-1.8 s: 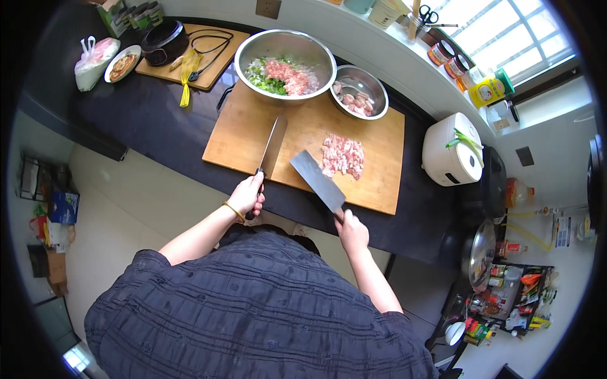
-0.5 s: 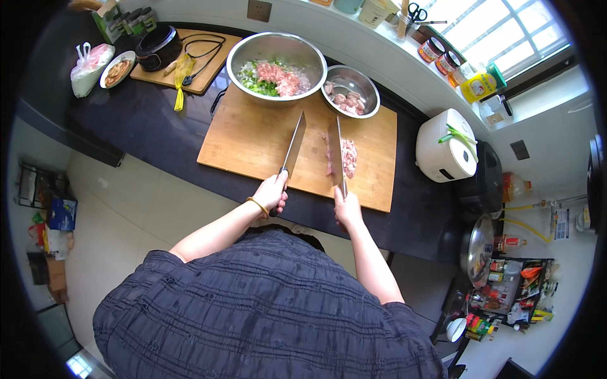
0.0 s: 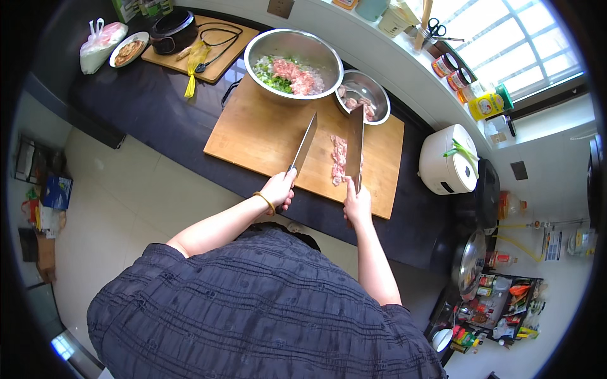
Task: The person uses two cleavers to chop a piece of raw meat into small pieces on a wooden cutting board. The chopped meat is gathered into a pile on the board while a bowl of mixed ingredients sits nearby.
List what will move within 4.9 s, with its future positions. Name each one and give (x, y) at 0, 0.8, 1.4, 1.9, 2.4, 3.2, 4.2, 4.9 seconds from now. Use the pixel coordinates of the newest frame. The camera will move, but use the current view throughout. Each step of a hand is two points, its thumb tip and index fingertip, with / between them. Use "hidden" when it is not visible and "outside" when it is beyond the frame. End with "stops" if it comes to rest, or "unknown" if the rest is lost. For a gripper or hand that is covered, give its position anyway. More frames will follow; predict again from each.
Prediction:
rectangular cleaver with wooden handle: (356, 147) (364, 151) (368, 153) (365, 163) (369, 167) (377, 168) (343, 158) (362, 160)
right hand: (346, 183)/(345, 194) (363, 187)/(362, 199) (365, 189)/(365, 202) (364, 195)/(364, 207) (369, 194)/(369, 207) (374, 198)/(374, 211) (330, 197)/(341, 198) (367, 193)/(371, 196)

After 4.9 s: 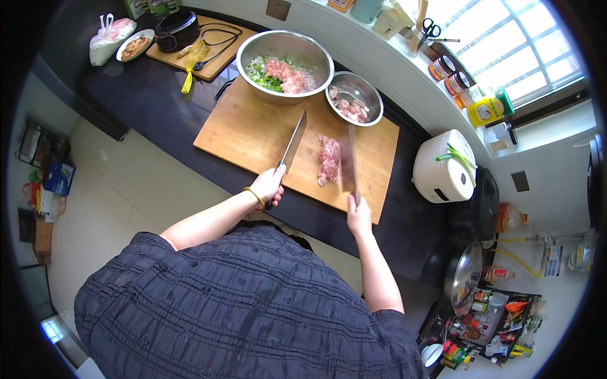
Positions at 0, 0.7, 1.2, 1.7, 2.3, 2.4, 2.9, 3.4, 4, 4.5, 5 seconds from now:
pointed knife with black handle: (294, 146) (294, 151) (297, 152) (296, 153) (292, 155) (289, 155) (287, 153) (285, 151) (282, 151) (280, 151) (273, 152)
rectangular cleaver with wooden handle: (349, 161) (344, 151) (345, 155) (348, 148) (343, 149) (347, 141) (341, 142) (347, 144) (337, 152) (341, 145) (329, 151)
left hand: (284, 165)/(282, 181) (286, 174)/(284, 190) (287, 177)/(284, 193) (288, 175)/(285, 192) (284, 179)/(281, 196) (282, 179)/(278, 195) unknown
right hand: (352, 195)/(357, 198) (355, 184)/(362, 188) (357, 183)/(361, 190) (358, 176)/(365, 180) (358, 177)/(365, 183) (361, 174)/(367, 180) (359, 172)/(365, 177) (358, 181)/(364, 185) (353, 185)/(359, 189) (347, 186)/(352, 191) (341, 187)/(346, 191)

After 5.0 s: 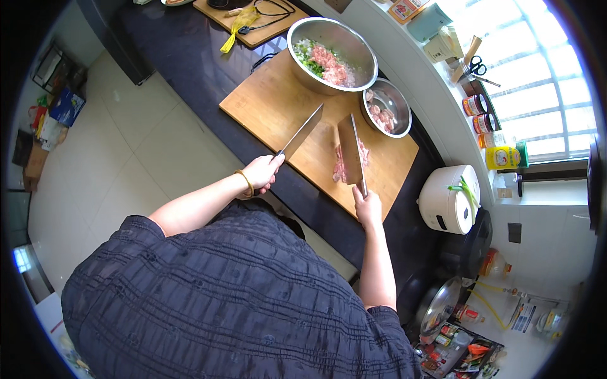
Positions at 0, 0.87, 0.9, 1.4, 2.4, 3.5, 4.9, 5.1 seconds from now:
pointed knife with black handle: (301, 135) (296, 134) (296, 134) (296, 134) (344, 156) (347, 148) (365, 160) (361, 157)
rectangular cleaver with wooden handle: (352, 152) (344, 160) (349, 157) (362, 150) (382, 161) (376, 174) (380, 179) (381, 179)
left hand: (283, 154)/(274, 171) (277, 154)/(268, 170) (276, 154)/(268, 170) (277, 154)/(268, 169) (326, 186)/(322, 202) (328, 167)/(317, 180) (346, 171)/(331, 181) (344, 170)/(328, 180)
right hand: (355, 189)/(357, 195) (347, 193)/(353, 198) (349, 191)/(354, 197) (354, 191)/(357, 198) (367, 198)/(366, 203) (362, 208)/(359, 214) stops

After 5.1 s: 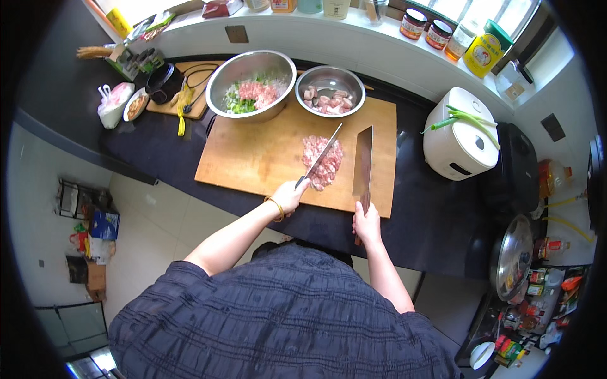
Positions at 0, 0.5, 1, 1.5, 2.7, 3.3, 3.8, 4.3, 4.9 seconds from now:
pointed knife with black handle: (322, 155) (322, 156) (295, 150) (295, 152) (278, 155) (275, 155) (256, 163) (257, 163) (284, 157)
rectangular cleaver with wooden handle: (363, 162) (362, 164) (340, 158) (342, 161) (323, 158) (320, 159) (333, 208) (331, 156) (349, 136)
left hand: (310, 177)/(304, 193) (310, 180)/(302, 195) (283, 176)/(280, 194) (285, 177)/(281, 193) (271, 180)/(272, 198) (270, 180)/(271, 198) (247, 184)/(251, 203) (247, 185)/(251, 204) (275, 179)/(276, 198)
right hand: (357, 203)/(359, 210) (356, 201)/(357, 209) (331, 200)/(337, 204) (337, 196)/(341, 204) (327, 197)/(336, 201) (331, 198)/(341, 200) (370, 228)/(376, 225) (356, 189)/(363, 193) (363, 185)/(370, 189)

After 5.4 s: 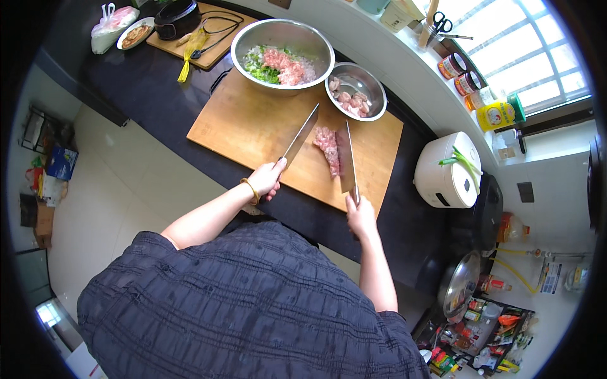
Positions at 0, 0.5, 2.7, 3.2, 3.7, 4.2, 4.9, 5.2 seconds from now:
pointed knife with black handle: (300, 138) (300, 138) hidden (278, 145) (278, 145) stops
rectangular cleaver with wooden handle: (346, 158) (345, 155) (329, 146) (332, 150) (334, 160) (346, 145) (338, 153) (342, 153)
right hand: (347, 197)/(352, 202) (341, 194)/(347, 196) (337, 190)/(344, 191) (352, 188)/(359, 191) (352, 196)/(358, 196) (355, 191)/(360, 191) (357, 185)/(361, 187) (358, 185)/(363, 188)

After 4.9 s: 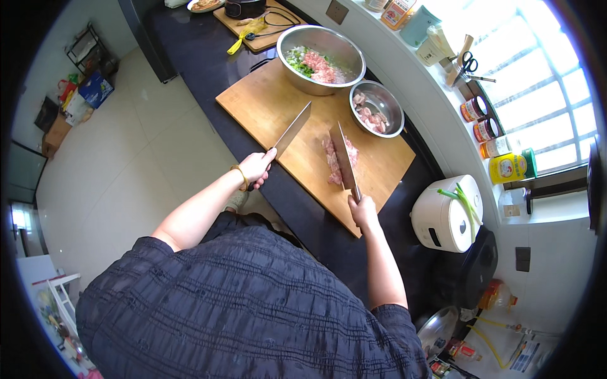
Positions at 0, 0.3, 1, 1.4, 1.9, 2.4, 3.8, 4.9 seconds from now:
pointed knife with black handle: (290, 133) (291, 133) (288, 127) (297, 127) (300, 127) stops
rectangular cleaver with wooden handle: (343, 157) (347, 160) (354, 160) (361, 163) (357, 171) (372, 165) (336, 153) (361, 153)
pile of chopped raw meat: (338, 159) (338, 159) (338, 159) (338, 159) (338, 159) (338, 159) (331, 142) (335, 152)
left hand: (275, 149)/(266, 168) (274, 149)/(265, 168) (270, 139)/(259, 157) (278, 137)/(265, 155) unknown
right hand: (352, 192)/(356, 198) (353, 194)/(357, 201) (353, 197)/(356, 206) (350, 199)/(348, 213) (340, 200)/(338, 213) (349, 201)/(346, 213) (307, 185)/(319, 192) (350, 194)/(350, 205)

